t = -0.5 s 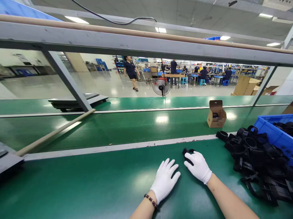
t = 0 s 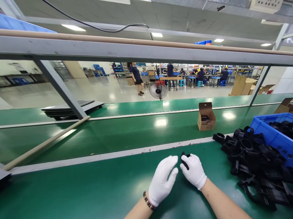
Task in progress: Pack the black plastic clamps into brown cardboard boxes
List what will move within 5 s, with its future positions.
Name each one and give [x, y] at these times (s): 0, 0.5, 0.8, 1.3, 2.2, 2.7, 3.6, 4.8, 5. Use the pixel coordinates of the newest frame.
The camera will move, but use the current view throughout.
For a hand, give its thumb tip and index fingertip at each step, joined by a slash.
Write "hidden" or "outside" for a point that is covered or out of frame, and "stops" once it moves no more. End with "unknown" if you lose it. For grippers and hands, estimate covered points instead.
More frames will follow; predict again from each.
black plastic clamp: [185, 159] [184, 164] [187, 158] [185, 166] [156, 215] [177, 202] hidden hidden hidden
small brown cardboard box: [206, 119] [206, 119] [202, 116] [167, 162] [155, 218] outside outside outside [173, 215]
left hand: [174, 170]/[177, 159] [195, 131]/[194, 126] [193, 128]/[191, 125] [159, 177]/[160, 180] [142, 217]/[145, 185] [167, 204]/[154, 180] outside/[168, 200] [164, 211]/[173, 196] [168, 214]/[160, 181]
right hand: [183, 164]/[182, 159] [183, 167]/[181, 161] [186, 161]/[185, 157] [185, 181]/[186, 168] outside/[155, 217] [185, 195]/[192, 169] outside/[182, 198] outside/[179, 198] outside/[176, 204]

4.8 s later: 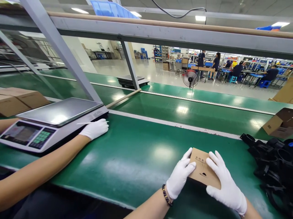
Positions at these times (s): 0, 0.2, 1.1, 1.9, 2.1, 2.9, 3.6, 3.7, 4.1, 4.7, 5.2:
small brown cardboard box: [203, 168] [204, 167] [198, 157] [197, 158] [197, 158] [185, 152] [83, 143] stops
small brown cardboard box: [279, 125] [279, 125] [279, 125] [279, 125] [279, 125] [279, 125] [279, 125] [279, 125] [228, 106] [207, 132] [195, 153]
left hand: [198, 163]/[202, 158] [202, 165]/[192, 146] [195, 144]/[191, 130] [201, 141]/[200, 134] [199, 137]/[200, 134] [202, 174]/[202, 169] [183, 139]/[184, 134] [192, 135]/[194, 127] [211, 117]/[209, 114] [189, 142]/[187, 145] [179, 158]/[176, 138]
right hand: [207, 187]/[207, 162] [205, 187]/[202, 165] [204, 142]/[206, 133] [200, 137]/[201, 134] [200, 138]/[200, 135] unknown

